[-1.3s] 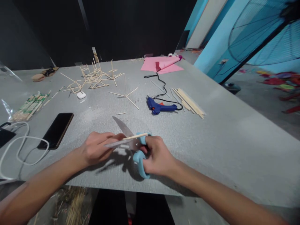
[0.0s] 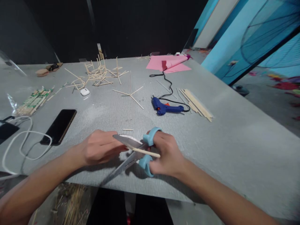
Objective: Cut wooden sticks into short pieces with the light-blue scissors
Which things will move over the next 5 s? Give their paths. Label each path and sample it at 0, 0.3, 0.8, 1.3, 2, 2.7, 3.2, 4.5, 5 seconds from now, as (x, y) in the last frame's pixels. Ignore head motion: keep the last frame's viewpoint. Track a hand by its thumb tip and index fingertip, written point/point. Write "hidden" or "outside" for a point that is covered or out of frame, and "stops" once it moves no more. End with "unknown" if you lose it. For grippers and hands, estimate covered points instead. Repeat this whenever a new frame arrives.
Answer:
light-blue scissors: (140, 151) (140, 150) (140, 150) (139, 145) (138, 144) (140, 142) (139, 145) (141, 144) (164, 124)
long wooden stick: (144, 152) (145, 150) (146, 149) (141, 139) (140, 135) (141, 138) (143, 144) (142, 136) hidden
left hand: (123, 148)/(127, 152) (121, 148)/(130, 150) (122, 147)/(129, 149) (119, 146)/(125, 144) (117, 144)/(124, 141) (120, 143)/(129, 143) (125, 147)/(126, 153) (122, 145)/(132, 147) (126, 137)/(132, 136)
right hand: (146, 154)/(153, 153) (146, 155)/(154, 153) (146, 158)/(154, 156) (142, 153)/(149, 154) (143, 154)/(151, 154) (144, 149)/(150, 147) (147, 149)/(153, 150) (142, 151)/(150, 151) (145, 129)/(159, 139)

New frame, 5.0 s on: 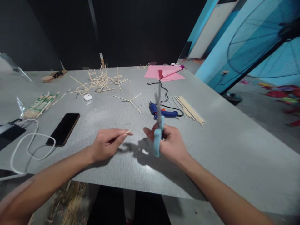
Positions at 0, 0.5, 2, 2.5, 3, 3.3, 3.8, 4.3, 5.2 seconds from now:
light-blue scissors: (159, 126) (168, 119) hidden hidden (158, 107) (167, 136) (167, 135) (160, 125) (161, 144)
long wooden stick: hidden hidden hidden hidden hidden (111, 121) (108, 124) (108, 123) (108, 132)
short wooden stick piece: hidden hidden (126, 132) (126, 132) (126, 132) (126, 132) hidden hidden (126, 120)
short wooden stick piece: (127, 133) (128, 134) hidden hidden hidden (123, 124) (123, 125) (124, 124) (125, 120)
left hand: (126, 137)/(132, 137) (127, 138)/(130, 138) (115, 80)/(112, 78) (117, 77)/(114, 75) (120, 89)/(116, 91) (125, 124)/(120, 128) (124, 131)/(124, 126) (120, 125)/(123, 125) (129, 118)/(125, 124)
right hand: (143, 131)/(155, 139) (147, 122)/(157, 133) unknown

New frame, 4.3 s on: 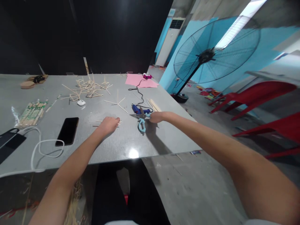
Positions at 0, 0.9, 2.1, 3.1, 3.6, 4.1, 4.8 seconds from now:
long wooden stick: (106, 123) (113, 127) (115, 127) (115, 129) (117, 129) (116, 127) (115, 126)
short wooden stick piece: (120, 121) (123, 118) (124, 119) (126, 122) (127, 121) (126, 121) (125, 120)
left hand: (116, 123)/(117, 123) (126, 116)/(122, 121) (128, 118)/(124, 123) (130, 120)/(124, 126) (132, 120)/(125, 126) (130, 119)/(128, 123) (129, 117)/(127, 122)
right hand: (150, 122)/(152, 123) (125, 122)/(123, 110) (124, 126)/(123, 114) (127, 124)/(125, 117) stops

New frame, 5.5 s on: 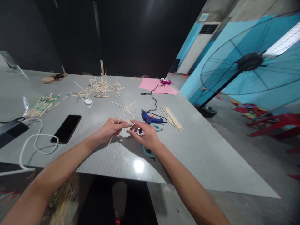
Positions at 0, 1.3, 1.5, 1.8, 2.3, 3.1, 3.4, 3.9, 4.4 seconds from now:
left hand: (132, 124)/(129, 129) (132, 121)/(128, 126) (132, 122)/(128, 127) (132, 122)/(130, 129) (132, 122)/(128, 129) (131, 121)/(133, 127) (131, 122)/(134, 126) (134, 123)/(133, 130) (133, 124)/(130, 130)
right hand: (129, 131)/(129, 122) (129, 128)/(127, 131) (129, 128)/(127, 132) (130, 129)/(126, 132) (130, 129)/(125, 131) (131, 129)/(127, 131) (132, 130)/(125, 131) (129, 130)/(125, 134) (129, 132)/(130, 118)

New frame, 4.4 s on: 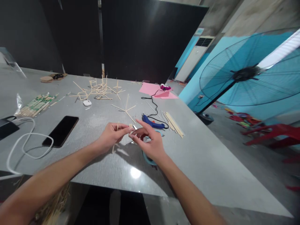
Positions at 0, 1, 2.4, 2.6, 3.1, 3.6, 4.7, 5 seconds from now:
long wooden stick: (115, 139) (115, 140) (116, 138) (116, 139) (116, 140) (111, 139) (122, 151) (123, 151)
short wooden stick piece: (131, 130) (131, 133) (132, 134) (132, 134) (133, 132) (187, 119) (140, 146) (141, 147)
short wooden stick piece: (130, 131) (129, 133) (131, 134) (131, 134) (132, 132) (185, 119) (139, 147) (139, 148)
left hand: (136, 129)/(132, 135) (136, 131)/(132, 136) (138, 131)/(134, 138) (137, 131)/(132, 139) (136, 131)/(129, 138) (127, 124)/(127, 127) (144, 144)/(132, 150) (143, 144)/(136, 150)
right hand: (130, 136)/(132, 122) (129, 139)/(128, 126) (129, 141)/(131, 127) (130, 139)/(131, 126) (131, 136)/(131, 126) (181, 122)/(184, 119) (137, 151)/(134, 140) (137, 150)/(135, 141)

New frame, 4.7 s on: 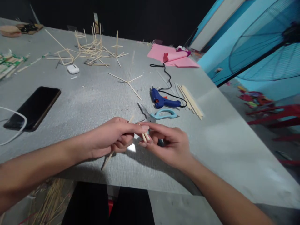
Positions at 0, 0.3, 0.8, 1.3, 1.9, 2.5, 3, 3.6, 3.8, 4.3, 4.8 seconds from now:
long wooden stick: (116, 143) (118, 143) (118, 145) (119, 152) (125, 150) (126, 142) (130, 131) stops
short wooden stick piece: (147, 136) (148, 137) (147, 134) (150, 143) (156, 146) (153, 142) (150, 140) stops
short wooden stick piece: (144, 137) (145, 138) (145, 134) (148, 144) (153, 147) (151, 143) (148, 141) stops
left hand: (154, 133)/(133, 142) (153, 132)/(139, 142) (146, 128)/(131, 134) (158, 137)/(135, 141) (164, 140)/(140, 148) (167, 137)/(140, 142) (173, 133)/(144, 145) (177, 136)/(145, 140) (177, 136)/(144, 140) (172, 136)/(142, 142) (172, 136)/(142, 142)
right hand: (140, 140)/(136, 125) (140, 140)/(137, 126) (144, 134)/(143, 128) (144, 144)/(143, 143) (146, 143)/(150, 147) (146, 145)/(149, 147) (151, 149)/(156, 146) (153, 151)/(158, 146) stops

